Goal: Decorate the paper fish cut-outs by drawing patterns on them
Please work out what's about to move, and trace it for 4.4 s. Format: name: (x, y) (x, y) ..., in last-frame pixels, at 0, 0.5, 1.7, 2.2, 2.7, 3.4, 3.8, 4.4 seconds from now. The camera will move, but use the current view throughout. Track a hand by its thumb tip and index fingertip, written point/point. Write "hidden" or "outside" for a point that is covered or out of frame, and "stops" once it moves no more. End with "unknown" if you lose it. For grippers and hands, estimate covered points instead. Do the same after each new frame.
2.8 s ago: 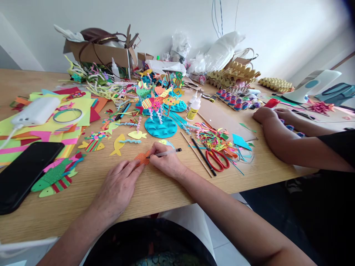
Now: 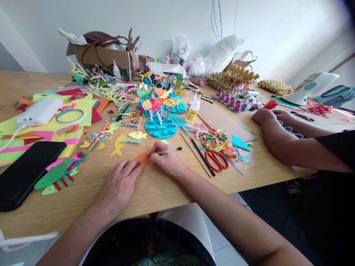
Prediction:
orange paper fish: (143, 158) (143, 158) (143, 158) (143, 158) (144, 157) (140, 159) (141, 159) (149, 164)
clear pen with black ends: (165, 151) (164, 152) (164, 152) (165, 152) (166, 150) (158, 157) (157, 156) (161, 155)
left hand: (132, 176)/(144, 165) (132, 176)/(143, 165) (132, 176)/(144, 164) (131, 176)/(144, 165) (132, 176)/(144, 165) (129, 169)/(138, 159) (135, 164)/(143, 153) (146, 159)/(146, 153)
right hand: (153, 155)/(153, 155) (152, 155)/(152, 155) (152, 154)/(152, 154) (152, 155)/(152, 155) (153, 151)/(152, 151) (151, 156)/(144, 148) (152, 156)/(144, 149) (154, 150)/(148, 146)

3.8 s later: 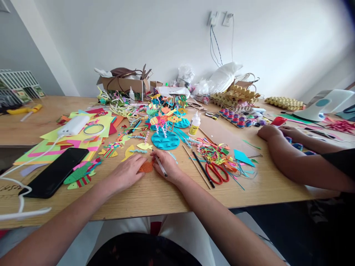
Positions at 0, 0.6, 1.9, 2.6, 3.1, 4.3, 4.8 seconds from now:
orange paper fish: (146, 167) (153, 172) (87, 162) (89, 171) (82, 173) stops
clear pen with black ends: (160, 166) (164, 164) (165, 165) (166, 166) (189, 155) (175, 162) (182, 157)
left hand: (141, 171)/(148, 162) (150, 168)/(151, 162) (77, 166)/(80, 163) (95, 167)/(100, 159) (144, 163)/(150, 162) (161, 156)/(166, 158) (154, 152)/(158, 153)
right hand: (156, 165)/(149, 158) (158, 160)/(153, 156) (159, 158)/(153, 156) (159, 157)/(155, 156) (178, 147)/(177, 143) (173, 160)/(171, 153) (172, 151)/(170, 149)

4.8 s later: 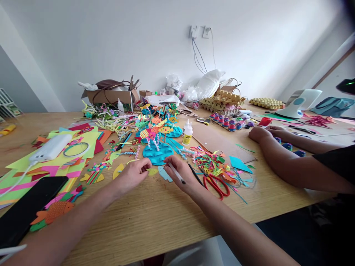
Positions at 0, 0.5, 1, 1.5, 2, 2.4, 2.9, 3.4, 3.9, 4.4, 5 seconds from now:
clear pen with black ends: (176, 173) (166, 174) (161, 191) (158, 193) (159, 185) (170, 185) (183, 175) (176, 159) (180, 169) stops
small yellow-green paper fish: (153, 171) (137, 193) (139, 193) (144, 189) (141, 190) (139, 190) (137, 190) (138, 193) (139, 192) (138, 197) (137, 195)
left hand: (145, 170)/(150, 172) (125, 193)/(134, 194) (133, 195)/(143, 192) (138, 193)/(146, 189) (141, 186)/(147, 188) (127, 190)/(145, 188) (130, 209)/(140, 195) (126, 204)/(143, 199) (134, 221)/(146, 199) (129, 195)/(144, 190) (128, 142)/(126, 138)
right hand: (165, 168)/(163, 166) (151, 169)/(150, 172) (154, 185)/(149, 182) (154, 187)/(149, 183) (154, 186)/(151, 174) (164, 178)/(155, 177) (184, 176)/(168, 167) (182, 173)/(178, 175) (182, 169)/(178, 171) (182, 169)/(178, 170) (168, 188)/(163, 194)

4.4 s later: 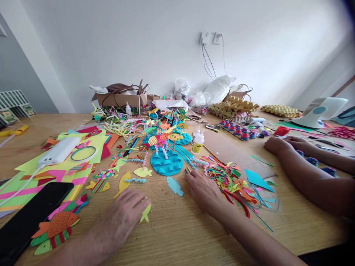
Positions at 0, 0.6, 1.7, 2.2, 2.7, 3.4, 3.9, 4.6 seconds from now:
small yellow-green paper fish: (145, 212) (144, 210) (144, 210) (144, 210) (145, 210) (145, 209) (146, 209) (156, 200)
blue marker: (133, 146) (133, 146) (130, 126) (185, 165) (191, 212) (198, 229) (201, 223) (188, 200)
left hand: (136, 209)/(151, 204) (135, 147)/(134, 144) (134, 129)/(131, 127) (194, 163)/(186, 165) (171, 213)/(172, 225) (142, 232)/(156, 212) (140, 233)/(149, 212) (146, 244)/(156, 212)
right hand: (193, 181)/(188, 182) (179, 206)/(174, 211) (184, 216)/(177, 221) (194, 195)/(193, 176) (195, 226)/(183, 216) (194, 235)/(184, 222) (187, 210)/(181, 210) (170, 190)/(172, 193)

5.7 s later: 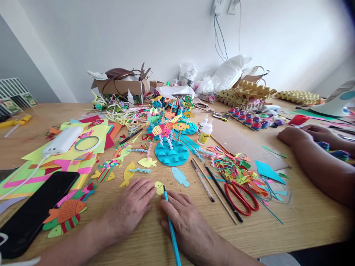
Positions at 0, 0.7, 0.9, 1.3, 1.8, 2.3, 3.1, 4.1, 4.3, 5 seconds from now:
small yellow-green paper fish: (160, 188) (162, 195) (162, 194) (162, 194) (161, 194) (158, 196) (159, 197) (158, 197) (157, 197) (159, 195)
blue marker: (172, 228) (172, 210) (172, 206) (172, 206) (171, 204) (168, 201) (173, 204) (164, 202) (165, 203) (189, 193)
left hand: (146, 203)/(159, 192) (150, 196)/(162, 190) (155, 195)/(160, 190) (153, 194)/(159, 191) (155, 193)/(159, 193) (154, 196)/(157, 194) (154, 200)/(151, 199) (147, 203)/(157, 204) (149, 212)/(158, 207) (148, 214)/(160, 206)
right hand: (163, 221)/(158, 214) (165, 208)/(163, 194) (165, 204)/(162, 190) (166, 205)/(162, 191) (168, 204)/(163, 190) (168, 200)/(161, 186) (162, 200)/(163, 188) (169, 194)/(159, 188) (168, 192)/(162, 187) (169, 193)/(167, 193)

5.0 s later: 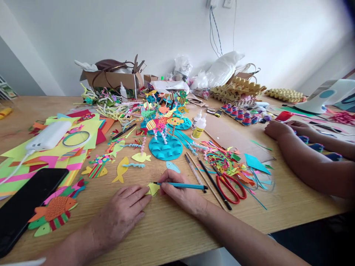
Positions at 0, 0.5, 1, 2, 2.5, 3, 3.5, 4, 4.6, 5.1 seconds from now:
blue marker: (182, 185) (179, 190) (178, 191) (177, 191) (177, 191) (177, 192) (177, 191) (176, 192) (175, 191) (183, 188)

